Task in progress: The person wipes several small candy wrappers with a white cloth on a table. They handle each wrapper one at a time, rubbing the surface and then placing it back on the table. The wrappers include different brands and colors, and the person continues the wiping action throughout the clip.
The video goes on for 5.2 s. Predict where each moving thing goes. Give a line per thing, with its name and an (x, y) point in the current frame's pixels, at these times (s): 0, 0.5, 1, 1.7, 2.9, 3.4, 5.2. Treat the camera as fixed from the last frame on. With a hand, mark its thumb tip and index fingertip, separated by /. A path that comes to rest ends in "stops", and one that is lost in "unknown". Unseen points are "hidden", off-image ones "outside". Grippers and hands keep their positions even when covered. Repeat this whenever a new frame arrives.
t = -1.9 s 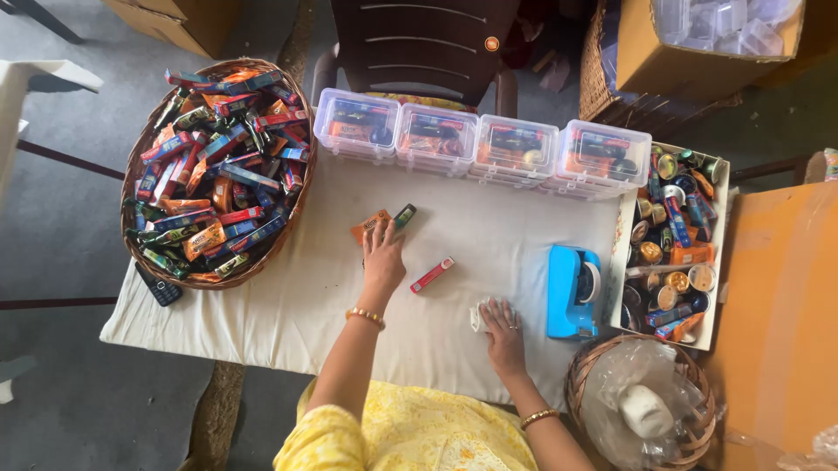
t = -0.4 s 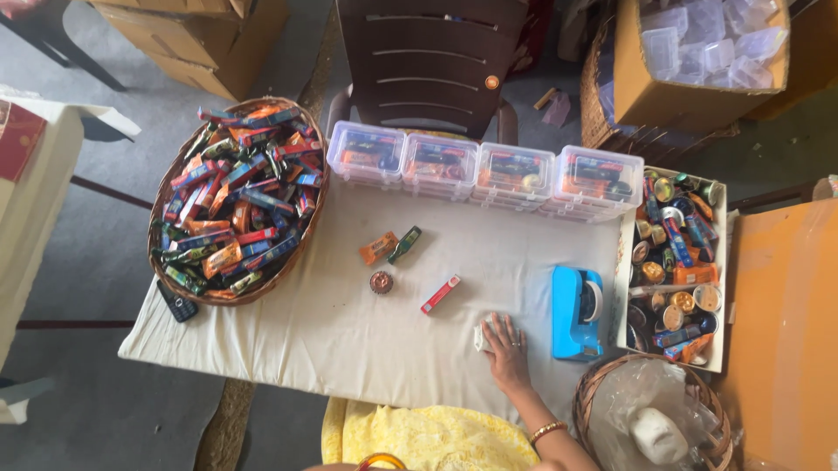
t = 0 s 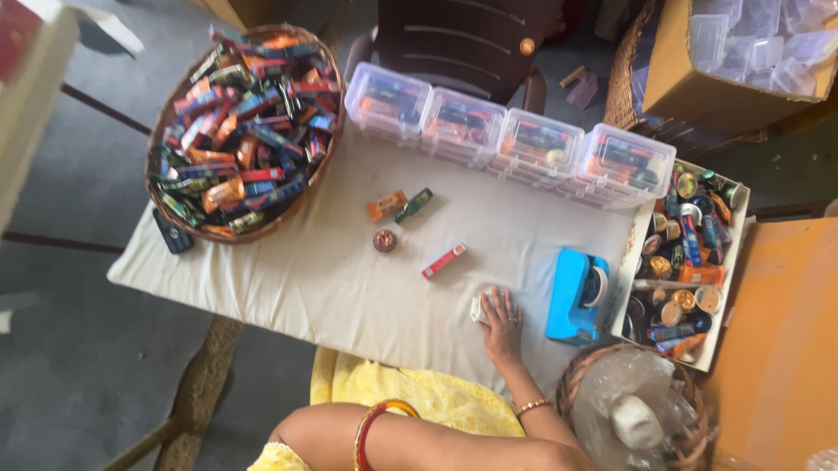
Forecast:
white wiping cloth: (482, 307) (478, 300) (483, 308) (480, 310) (421, 266) (481, 263) (491, 282)
left hand: (355, 246)/(376, 219) (298, 355)/(308, 333) outside/(463, 465) (440, 283)/(433, 260) (418, 285)/(409, 277) (419, 285)/(406, 288) unknown
right hand: (481, 322)/(483, 293) (478, 315)/(479, 287) (481, 322)/(482, 293) (479, 325)/(480, 295) (431, 277)/(415, 260) (490, 279)/(478, 254) (503, 296)/(493, 275)

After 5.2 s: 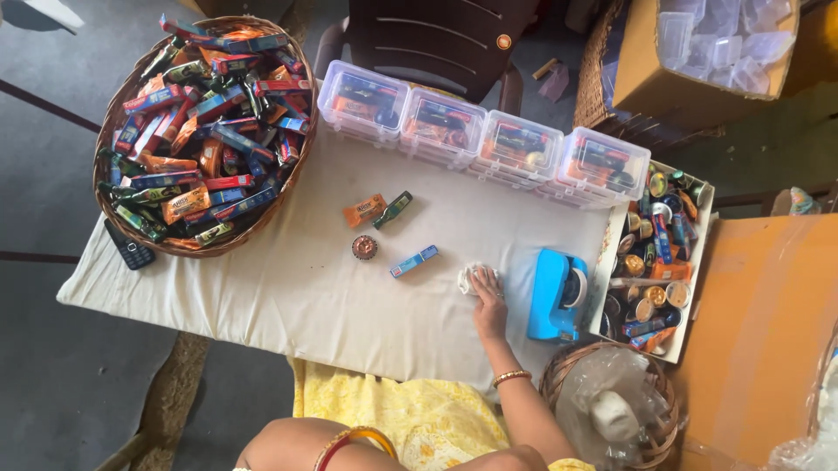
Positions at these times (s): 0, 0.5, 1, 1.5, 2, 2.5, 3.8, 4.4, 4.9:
small red and blue toothpaste box: (414, 262) (414, 262) (414, 262) (410, 262) (392, 275) (404, 268) (417, 264) (427, 270) (416, 275)
white wiping cloth: (471, 279) (470, 279) (471, 279) (469, 277) (409, 262) (427, 251) (435, 252) (413, 265) (469, 266)
right hand: (484, 292)/(473, 272) (479, 291)/(470, 272) (482, 294)/(471, 272) (480, 292)/(468, 271) (422, 272)/(407, 258) (442, 262)/(427, 244) (446, 271)/(435, 248) (420, 280)/(406, 269) (476, 277)/(467, 263)

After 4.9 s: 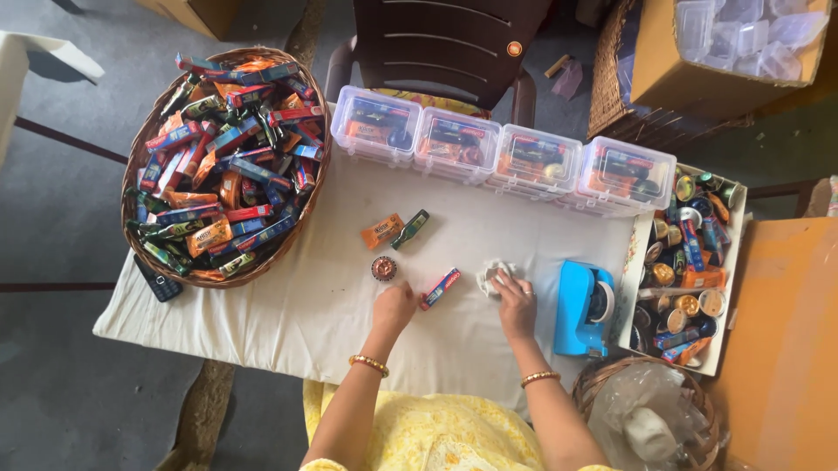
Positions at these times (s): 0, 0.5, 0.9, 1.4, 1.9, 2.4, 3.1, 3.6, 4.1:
small red and blue toothpaste box: (440, 288) (436, 290) (435, 292) (437, 276) (443, 270) (435, 275) (436, 275) (426, 285) (437, 279)
white wiping cloth: (494, 277) (448, 267) (442, 276) (470, 271) (432, 280) (453, 262) (490, 272) (440, 265) (459, 257)
left hand: (426, 299)/(412, 302) (425, 307)/(416, 299) (426, 305)/(416, 299) (420, 304)/(405, 293) (417, 292)/(416, 270) (422, 290)/(416, 280) (421, 297)/(405, 303) (422, 301)/(411, 289) (426, 301)/(414, 293)
right hand: (501, 289)/(492, 275) (456, 286)/(440, 273) (454, 292)/(436, 278) (481, 288)/(472, 268) (447, 295)/(432, 277) (459, 279)/(446, 261) (497, 289)/(488, 268) (447, 281)/(431, 266) (469, 272)/(457, 256)

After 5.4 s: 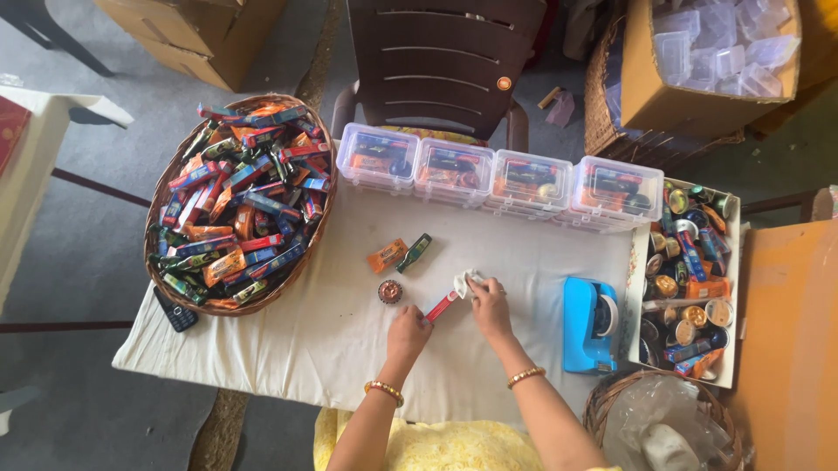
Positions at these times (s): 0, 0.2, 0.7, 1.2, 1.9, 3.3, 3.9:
small red and blue toothpaste box: (441, 306) (444, 304) (442, 319) (424, 287) (437, 302) (443, 309) (433, 317)
white wiping cloth: (467, 283) (455, 286) (447, 299) (440, 323) (439, 314) (424, 314) (454, 302)
left hand: (433, 326)/(422, 317) (445, 323)/(435, 298) (449, 315)/(452, 309) (428, 293)/(427, 276) (432, 301)/(435, 284) (410, 324)/(412, 309) (425, 328)/(420, 316)
right hand: (475, 300)/(464, 279) (470, 300)/(459, 281) (468, 306)/(453, 288) (458, 334)/(446, 309) (456, 328)/(446, 304) (436, 328)/(419, 314) (468, 312)/(452, 297)

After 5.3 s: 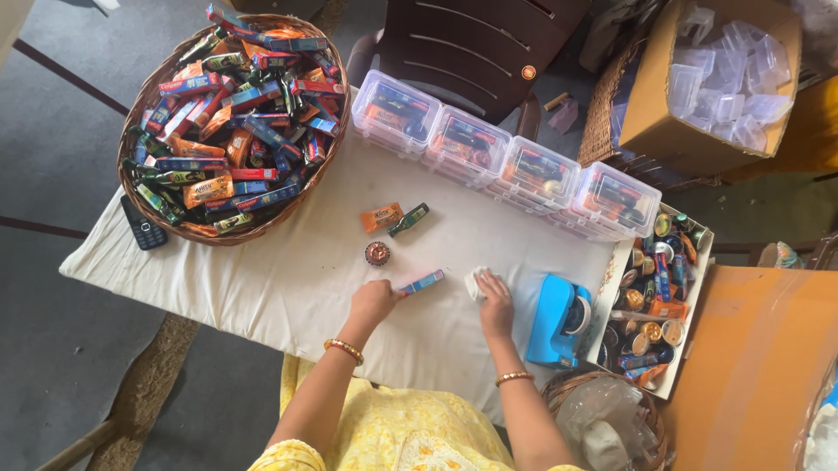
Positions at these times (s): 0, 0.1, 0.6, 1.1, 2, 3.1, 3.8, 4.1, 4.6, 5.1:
white wiping cloth: (478, 283) (483, 289) (430, 275) (472, 278) (413, 285) (431, 277) (470, 280) (426, 280) (444, 272) (456, 283)
left hand: (406, 297)/(390, 296) (404, 295)/(386, 292) (402, 302)/(395, 289) (407, 297)/(396, 292) (401, 298)/(400, 287) stops
right hand: (489, 294)/(476, 275) (493, 298)/(480, 279) (438, 288)/(423, 269) (483, 288)/(470, 269) (416, 299)/(405, 288) (441, 289)/(429, 274) (476, 298)/(473, 275) (432, 294)/(422, 280) (451, 287)/(443, 270) (462, 302)/(457, 282)

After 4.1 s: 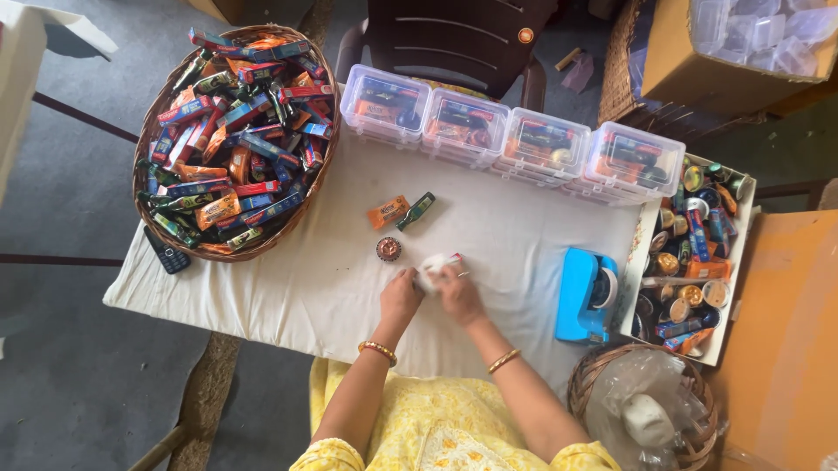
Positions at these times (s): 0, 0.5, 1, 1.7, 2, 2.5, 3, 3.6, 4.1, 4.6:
small red and blue toothpaste box: (439, 270) (434, 276) (440, 275) (427, 285) (445, 272) (447, 295) (438, 262) (443, 267) (454, 258) (466, 272)
white wiping cloth: (436, 270) (454, 259) (467, 269) (443, 269) (461, 256) (454, 267) (457, 286) (475, 280) (454, 278) (478, 245)
left hand: (418, 287)/(416, 275) (426, 290)/(417, 281) (429, 297)/(416, 279) (426, 297)/(418, 285) (435, 289)/(433, 274) (451, 290)/(448, 269) (438, 272)/(430, 250) (437, 276)/(428, 253) (449, 281)/(448, 265) (464, 295)/(460, 265)
right hand: (444, 283)/(432, 270) (464, 273)/(453, 258) (476, 287)/(468, 268) (450, 283)/(442, 263) (466, 271)/(458, 253) (460, 276)/(455, 256) (465, 293)/(461, 269) (477, 287)/(479, 264) (464, 295)/(464, 268) (483, 253)/(478, 242)

